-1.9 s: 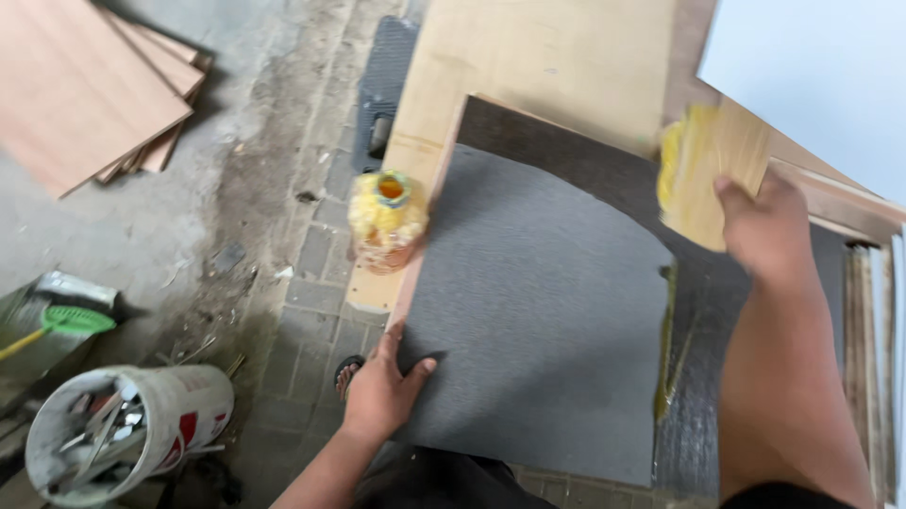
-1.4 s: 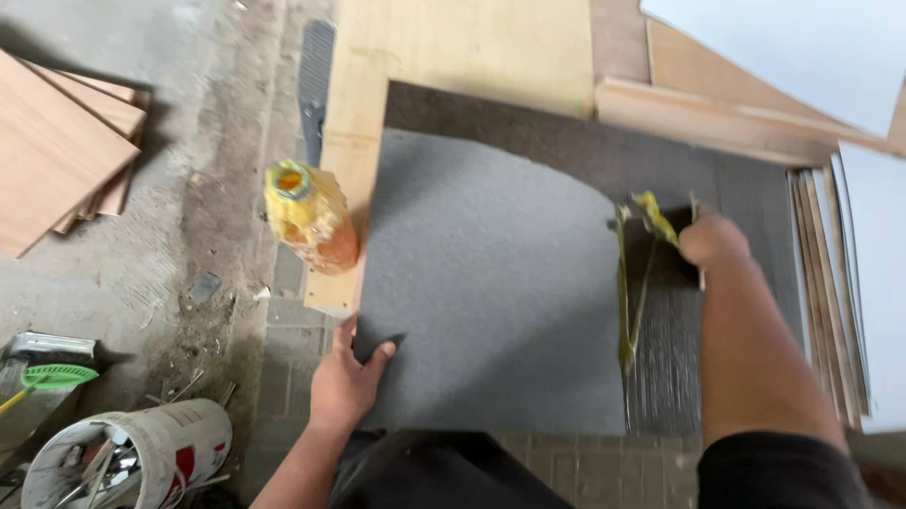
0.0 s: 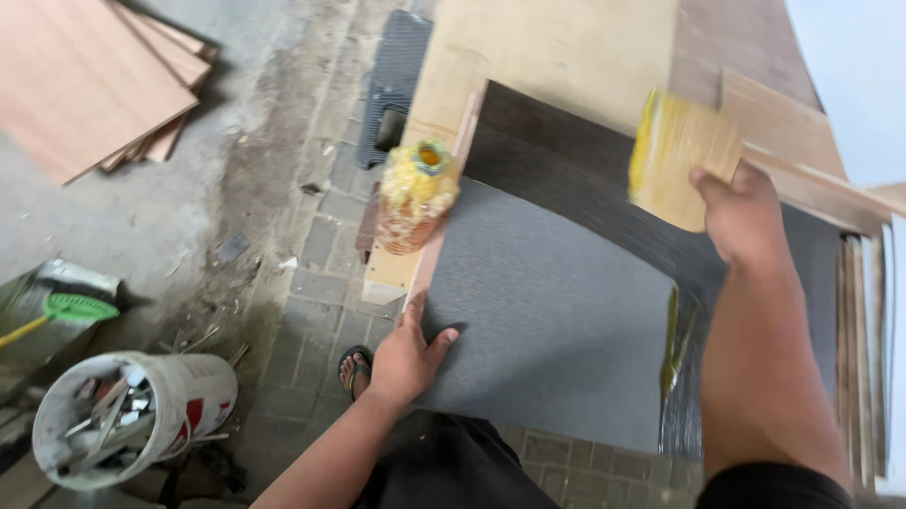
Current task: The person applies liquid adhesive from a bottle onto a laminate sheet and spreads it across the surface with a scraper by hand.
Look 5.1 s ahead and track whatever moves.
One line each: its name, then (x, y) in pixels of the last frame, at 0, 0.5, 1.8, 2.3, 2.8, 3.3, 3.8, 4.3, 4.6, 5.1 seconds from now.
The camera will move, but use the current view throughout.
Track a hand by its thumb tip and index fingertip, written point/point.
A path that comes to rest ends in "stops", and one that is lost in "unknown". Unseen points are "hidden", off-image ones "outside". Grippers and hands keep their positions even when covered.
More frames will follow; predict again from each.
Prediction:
wooden glue scraper: (684, 158) (656, 247) (592, 242) (634, 344) (655, 478) (567, 237) (590, 334) (620, 491) (678, 373) (638, 256)
plastic bottle of amber glue: (416, 198) (416, 198) (416, 198) (416, 198) (416, 198) (416, 198) (416, 198) (416, 198) (416, 198) (351, 212)
dark grey laminate sheet: (623, 283) (653, 300) (662, 305) (659, 311) (653, 307) (659, 298) (633, 285) (623, 289) stops
left hand: (453, 333)/(420, 292) (446, 327)/(409, 291) (447, 326)/(411, 289) (448, 327)/(413, 290) (444, 331)/(414, 290) (439, 339)/(415, 300) (436, 337)/(412, 297) (420, 324)/(388, 275) (417, 257)/(342, 166) (387, 244)/(316, 182)
right hand: (693, 167)/(720, 144) (700, 273)/(682, 249) (628, 270)/(609, 250) (677, 390)/(645, 355) outside/(666, 474) (590, 265)/(573, 249) (615, 368)/(595, 341) outside/(629, 493) (704, 428)/(694, 374) (660, 275)/(666, 272)

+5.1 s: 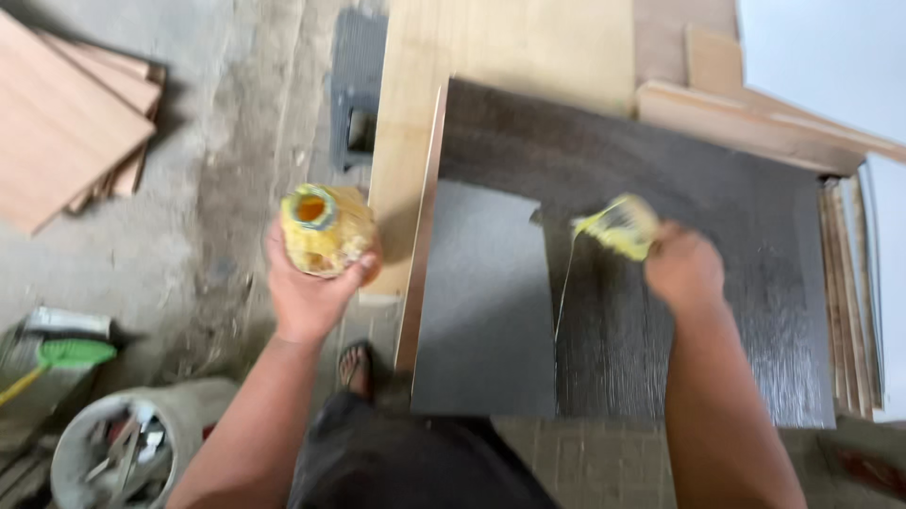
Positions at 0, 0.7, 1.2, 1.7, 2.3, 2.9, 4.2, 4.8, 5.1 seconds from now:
wooden glue scraper: (623, 226) (454, 191) (547, 218) (595, 275) (369, 259) (530, 284) (602, 359) (422, 366) (350, 371)
plastic bottle of amber glue: (328, 233) (241, 380) (216, 398) (254, 374) (238, 395) (287, 414) (326, 497) (246, 443) (220, 432)
left hand: (371, 258)/(287, 207) (279, 397)/(198, 362) (255, 415)/(181, 373) (282, 399)/(222, 344) (267, 424)/(201, 375) (307, 450)/(263, 376) outside/(300, 465) (267, 480)/(226, 412) (241, 465)/(199, 398)
right hand: (647, 243)/(652, 238) (452, 178)/(459, 159) (552, 236)/(558, 240) (615, 300)/(616, 260) (387, 257)/(390, 255) (562, 323)/(539, 290) (616, 410)/(609, 354) (421, 415)/(430, 360) (367, 396)/(379, 350)

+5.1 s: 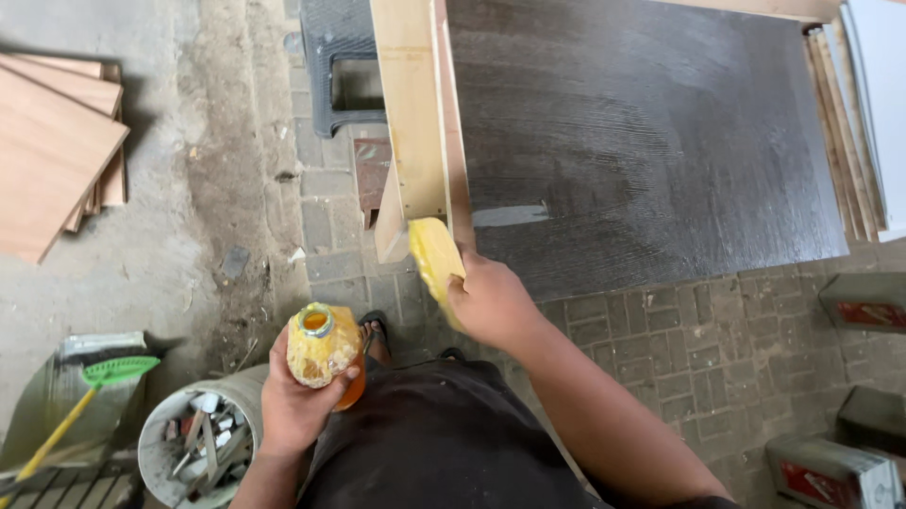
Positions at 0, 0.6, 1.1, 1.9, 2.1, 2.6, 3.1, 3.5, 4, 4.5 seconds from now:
wooden glue scraper: (437, 263) (606, 192) (467, 184) (642, 118) (583, 112) (465, 75) (638, 33) (549, 51) (406, 39) (582, 13)
plastic bottle of amber glue: (326, 349) (449, 331) (398, 338) (488, 313) (488, 315) (477, 322) (476, 308) (473, 307) stops
left hand: (352, 372)/(296, 326) (443, 363)/(436, 299) (402, 372)/(381, 307) (481, 351)/(479, 281) (484, 354)/(477, 286) (476, 354)/(461, 289) (489, 331)/(458, 276) (486, 331)/(453, 276) (485, 333)/(448, 281) (488, 324)/(453, 272)
right hand: (461, 277)/(456, 243) (628, 211)/(625, 179) (471, 204)/(476, 167) (654, 143)/(651, 108) (584, 129)/(590, 98) (485, 76)/(485, 58) (644, 66)/(637, 30) (555, 46)/(551, 39) (429, 40)/(418, 26) (608, 21)/(608, 22)

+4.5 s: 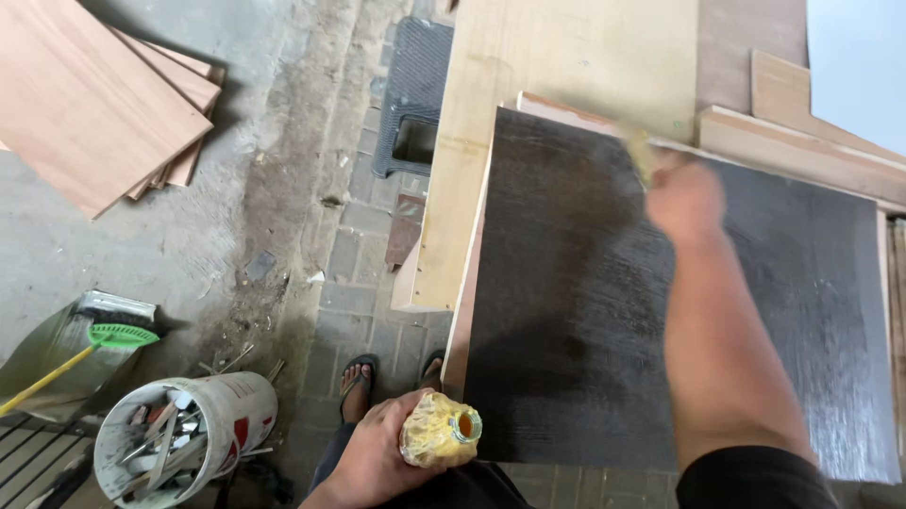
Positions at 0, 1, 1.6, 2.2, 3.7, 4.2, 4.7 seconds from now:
wooden glue scraper: (640, 156) (502, 110) (634, 162) outside hidden outside outside
plastic bottle of amber glue: (439, 430) (388, 424) (300, 428) (389, 454) outside outside outside
dark grey laminate sheet: (677, 297) (677, 297) (677, 297) (677, 297) (677, 297) (677, 297) (628, 296)
left hand: (450, 462)/(432, 390) (397, 458)/(367, 391) (316, 468)/(282, 395) outside/(383, 464) outside outside (817, 466)/(806, 458)
right hand: (664, 172)/(665, 169) (503, 128)/(496, 111) (635, 219)/(650, 154) outside unknown

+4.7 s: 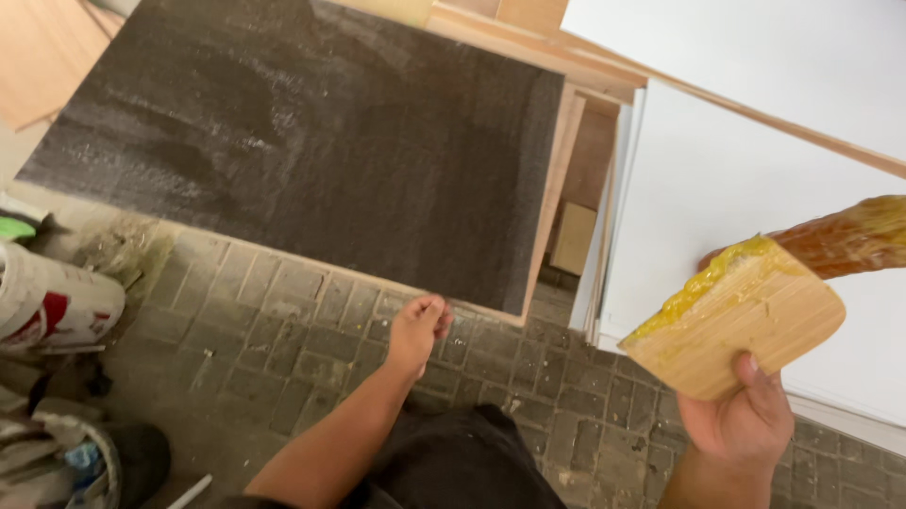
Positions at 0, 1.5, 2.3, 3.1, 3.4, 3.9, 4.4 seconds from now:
wooden glue scraper: (736, 320) (522, 67) (526, 76) (533, 95) (534, 93) (523, 165) (489, 259)
dark grey laminate sheet: (319, 141) (322, 170) (322, 178) (332, 195) (344, 188) (338, 174) (336, 170)
left hand: (438, 301)/(446, 303) (431, 312)/(433, 323) (432, 313)/(430, 325) (436, 313)/(433, 324) (436, 310)/(434, 323) stops
right hand: (751, 357)/(760, 283) (572, 84)/(539, 69) (571, 88)/(546, 75) (568, 89)/(553, 86) (571, 101)/(554, 95) (562, 174)/(543, 171) (524, 283)/(503, 270)

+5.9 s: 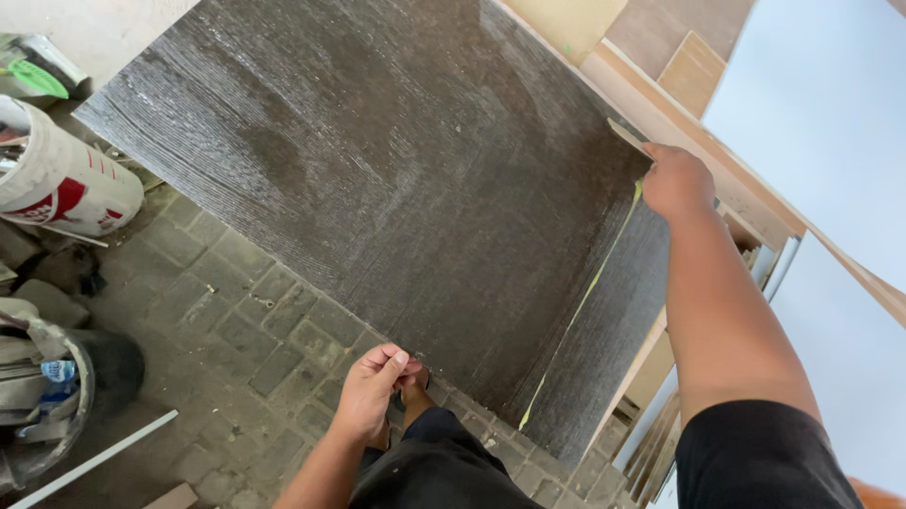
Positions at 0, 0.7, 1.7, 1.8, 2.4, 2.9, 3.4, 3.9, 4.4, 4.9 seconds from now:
wooden glue scraper: (631, 139) (622, 139) (481, 447) (494, 437) (613, 111) (592, 94) (575, 118) (465, 326) (477, 299) (560, 66)
dark grey laminate sheet: (411, 205) (412, 201) (393, 170) (395, 157) (391, 172) (405, 165) (416, 163) (391, 160) (395, 148) (384, 140)
left hand: (403, 354)/(407, 362) (402, 353)/(405, 363) (406, 348)/(405, 354) (402, 354)/(407, 355) (324, 302)/(330, 318) (329, 303)/(332, 319) (328, 306)/(323, 323) (325, 300)/(331, 311) (303, 308)/(323, 305) (267, 269)/(269, 287)
right hand: (667, 171)/(645, 147) (651, 185)/(635, 148) (499, 497)/(489, 457) (517, 494)/(510, 467) (633, 143)/(628, 121) (623, 123)/(607, 100) (611, 158)/(583, 137) (482, 375)/(473, 339) (475, 348)/(482, 331) (578, 92)/(569, 66)

